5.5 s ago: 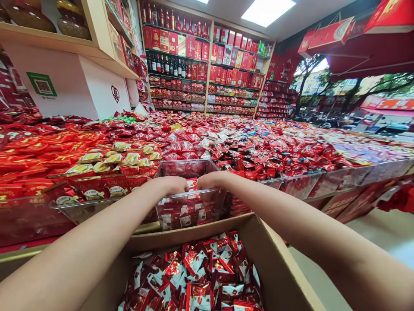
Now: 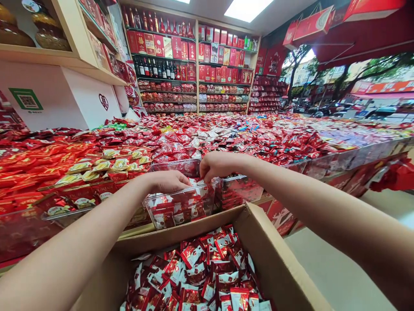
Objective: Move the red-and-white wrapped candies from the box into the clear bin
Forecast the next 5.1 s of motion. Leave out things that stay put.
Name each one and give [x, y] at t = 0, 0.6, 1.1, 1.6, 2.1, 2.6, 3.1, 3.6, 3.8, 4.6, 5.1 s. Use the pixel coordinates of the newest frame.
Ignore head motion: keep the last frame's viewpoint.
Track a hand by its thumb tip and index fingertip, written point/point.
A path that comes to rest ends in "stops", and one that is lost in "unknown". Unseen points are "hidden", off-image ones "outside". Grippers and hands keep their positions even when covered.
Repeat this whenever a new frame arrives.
red-and-white wrapped candy: [198, 185] [191, 183] [187, 182] [187, 182] hidden hidden hidden hidden hidden hidden hidden
red-and-white wrapped candy: hidden hidden hidden hidden hidden hidden [216, 271] [205, 251] [205, 247] [194, 255] hidden
left hand: [197, 192]/[195, 197] [198, 194]/[197, 202] [197, 197]/[199, 203] [197, 195]/[196, 203] [186, 157]/[187, 166] [191, 251]/[196, 255] [210, 270]/[209, 242] [203, 256]/[208, 255] [201, 247]/[208, 242] [176, 268]/[183, 260] outside
right hand: [208, 181]/[203, 179] [199, 194]/[203, 189] [193, 199]/[198, 193] [193, 198]/[197, 193] [213, 221]/[214, 221] [233, 283]/[230, 274] [216, 261]/[219, 262] [211, 242]/[216, 247] [211, 234]/[214, 239] [219, 274]/[215, 267] [211, 263]/[211, 256]

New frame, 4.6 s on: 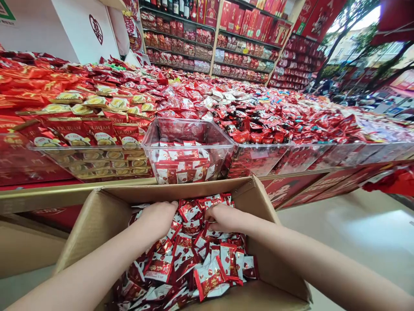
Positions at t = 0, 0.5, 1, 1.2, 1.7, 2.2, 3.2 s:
red-and-white wrapped candy: hidden hidden [199, 229] [199, 211] [207, 207] [205, 122] hidden
left hand: [171, 219]/[178, 214] [192, 273]/[190, 256] [202, 217]/[201, 218] [198, 198]/[205, 208] [207, 207]/[203, 196] [190, 146]/[193, 146] [198, 158]/[187, 161]
right hand: [211, 229]/[208, 224] [205, 220]/[205, 215] [204, 218]/[208, 218] [210, 203]/[210, 205] [212, 198]/[207, 182] [216, 112]/[208, 113] [206, 159]/[200, 157]

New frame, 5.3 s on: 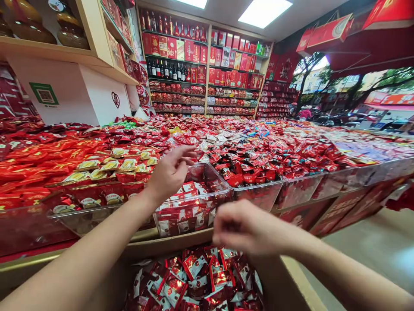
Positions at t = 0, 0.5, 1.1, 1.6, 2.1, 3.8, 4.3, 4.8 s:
red-and-white wrapped candy: hidden outside [192, 283] hidden hidden hidden hidden hidden
left hand: [186, 171]/[198, 157] [148, 240]/[151, 226] [192, 265]/[206, 278] [175, 286]/[173, 288] [186, 286]/[182, 289] unknown
right hand: [218, 239]/[215, 243] outside [207, 279]/[212, 277] [245, 290]/[245, 295] [223, 303]/[221, 288] [171, 196]/[169, 192] unknown

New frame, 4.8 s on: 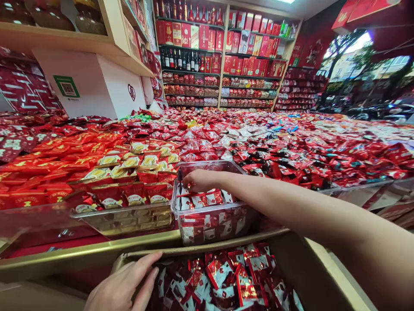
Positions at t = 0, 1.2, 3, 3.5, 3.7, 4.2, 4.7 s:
right hand: [194, 189]/[184, 189] outside [207, 195]/[206, 190] [205, 190]/[201, 188] [204, 189]/[193, 186] [197, 176]/[195, 174] outside

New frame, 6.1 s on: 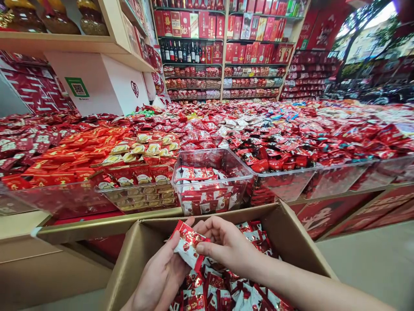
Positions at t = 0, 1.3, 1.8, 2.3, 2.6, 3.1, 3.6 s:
red-and-white wrapped candy: [190, 245] hidden [206, 172] hidden hidden hidden hidden
right hand: [196, 250]/[197, 237] [211, 168]/[207, 169] [209, 174]/[207, 172] [204, 181]/[203, 176] [197, 165]/[200, 162] [165, 309]/[181, 299] [192, 241]/[198, 242]

